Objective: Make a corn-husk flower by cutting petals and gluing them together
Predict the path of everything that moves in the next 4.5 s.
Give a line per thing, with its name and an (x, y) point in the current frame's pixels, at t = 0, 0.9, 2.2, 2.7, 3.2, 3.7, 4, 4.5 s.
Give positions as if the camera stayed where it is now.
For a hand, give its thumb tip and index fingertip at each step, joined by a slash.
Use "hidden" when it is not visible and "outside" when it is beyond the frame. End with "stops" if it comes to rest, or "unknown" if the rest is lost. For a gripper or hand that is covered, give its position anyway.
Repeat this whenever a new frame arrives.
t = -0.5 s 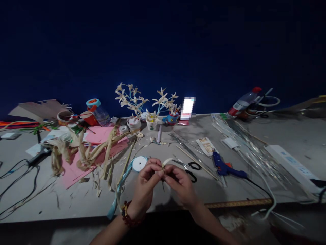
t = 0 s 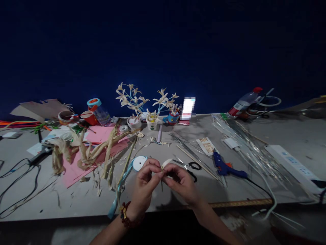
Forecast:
corn-husk flower on a thin stem: (163, 167) (165, 168) (157, 164) (159, 164) (161, 164) (166, 161) stops
blue hot glue gun: (225, 168) (225, 168) (225, 168) (224, 165) (238, 154) (228, 188) (196, 198) (192, 196)
right hand: (163, 177)/(163, 176) (164, 180)/(166, 181) (204, 163)/(199, 160) (234, 175)/(224, 164) (232, 159)/(231, 163) (212, 186)/(210, 180) (193, 195)/(189, 184) (192, 193)/(186, 182)

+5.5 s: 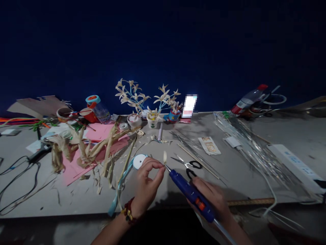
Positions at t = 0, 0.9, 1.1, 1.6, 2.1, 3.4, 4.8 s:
corn-husk flower on a thin stem: (165, 160) (160, 163) (161, 163) (165, 163) (157, 163) (167, 160) (168, 164)
blue hot glue gun: (193, 195) (226, 166) (232, 166) stops
pale corn-husk petal: hidden hidden hidden hidden hidden (175, 157) (170, 162)
left hand: (163, 165)/(163, 170) (160, 170)/(158, 172) (161, 170)/(158, 172) (164, 170)/(162, 173) (156, 170)/(155, 173) (165, 164)/(163, 168) (166, 168)/(165, 173)
right hand: (193, 191)/(188, 186) (235, 175)/(228, 165) (239, 174)/(231, 166) (220, 155)/(217, 152) (198, 149)/(199, 150) (177, 163)/(179, 165) (172, 165)/(171, 168)

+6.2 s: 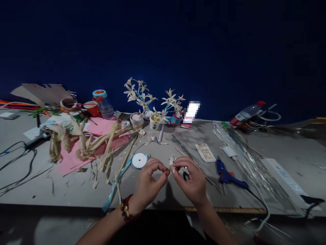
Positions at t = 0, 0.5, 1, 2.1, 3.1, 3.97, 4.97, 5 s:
corn-husk flower on a thin stem: (170, 165) (171, 166) (168, 166) (166, 169) (170, 173) (163, 169) (153, 162) (153, 162)
pale corn-husk petal: (172, 167) (173, 169) (161, 168) (159, 170) (165, 179) (158, 174) (147, 163) (147, 163)
left hand: (167, 170)/(167, 175) (168, 170)/(167, 175) (169, 170)/(169, 174) (165, 172)/(164, 174) (169, 175)/(169, 176) (164, 171)/(163, 172) (154, 165)/(154, 166) (155, 165)/(155, 166)
right hand: (175, 167)/(174, 168) (175, 168)/(175, 169) (183, 168)/(179, 173) (171, 176)/(170, 175) (171, 176)/(172, 179) (176, 173)/(177, 170) (236, 185)/(227, 172) (236, 185)/(227, 172)

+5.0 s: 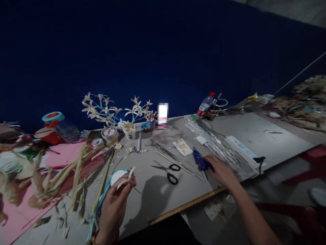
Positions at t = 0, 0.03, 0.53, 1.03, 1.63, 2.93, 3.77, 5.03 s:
corn-husk flower on a thin stem: (129, 178) (129, 178) (132, 179) (140, 176) (141, 178) (141, 178) (134, 179) (131, 176)
blue hot glue gun: (201, 162) (201, 162) (209, 156) (189, 195) (174, 200) (174, 202) (190, 161) (188, 167)
pale corn-husk petal: (122, 182) (123, 182) (125, 182) (133, 178) (134, 179) (134, 179) (128, 180) (125, 177)
left hand: (130, 182)/(132, 183) (131, 182)/(132, 183) (133, 184)/(134, 185) (143, 181)/(141, 182) (143, 183)/(141, 183) (143, 184)/(141, 184) (135, 184)/(134, 185) (131, 182)/(131, 183)
right hand: (211, 169)/(203, 160) (211, 169)/(203, 160) (206, 159)/(206, 159) (182, 199)/(180, 184) (171, 206)/(167, 188) (170, 206)/(171, 197) (195, 166)/(190, 159) (152, 149)/(153, 144)

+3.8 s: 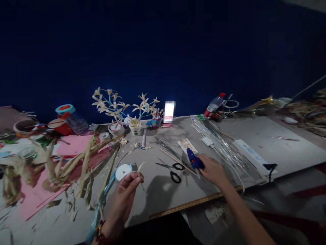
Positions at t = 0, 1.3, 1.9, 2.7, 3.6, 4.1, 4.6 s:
left hand: (140, 178)/(138, 179) (136, 175)/(135, 177) (141, 174)/(140, 176) (145, 179)/(143, 180) (145, 179)/(142, 181) (144, 179)/(142, 180) (146, 181)/(143, 180)
right hand: (199, 167)/(194, 159) (156, 146)/(157, 141) (148, 171)/(147, 172) (148, 170)/(144, 172) (147, 171)/(144, 172) (150, 173)/(148, 175) (149, 173)/(148, 176)

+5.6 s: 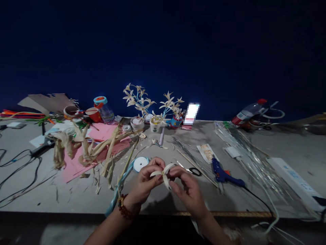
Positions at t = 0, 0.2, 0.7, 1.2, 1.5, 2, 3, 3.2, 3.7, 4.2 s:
corn-husk flower on a thin stem: (164, 173) (165, 179) (166, 177) (168, 177) (168, 177) (168, 176) (167, 178) (167, 177) (165, 171) (168, 164)
pale corn-husk petal: (156, 174) (157, 178) (159, 175) (163, 170) (163, 169) (163, 169) (165, 170) (167, 169) (169, 165) (171, 158)
pale corn-husk petal: (166, 181) (167, 188) (167, 187) (163, 184) (163, 183) (162, 183) (161, 183) (160, 178) (160, 167) (163, 160)
left hand: (165, 176)/(166, 180) (166, 182)/(170, 184) (168, 182)/(169, 183) (169, 182)/(169, 181) (169, 180)/(169, 180) (167, 178)/(167, 179) (168, 179)/(169, 177) (167, 181)/(166, 177) (167, 176)/(165, 174) (146, 163)/(147, 178)
right hand: (171, 180)/(169, 179) (168, 185)/(167, 186) (169, 184)/(169, 188) (169, 183)/(171, 188) (170, 182)/(171, 185) (169, 183)/(171, 186) (170, 181)/(170, 184) (170, 180)/(172, 184) (169, 176)/(169, 180) (170, 169)/(171, 174)

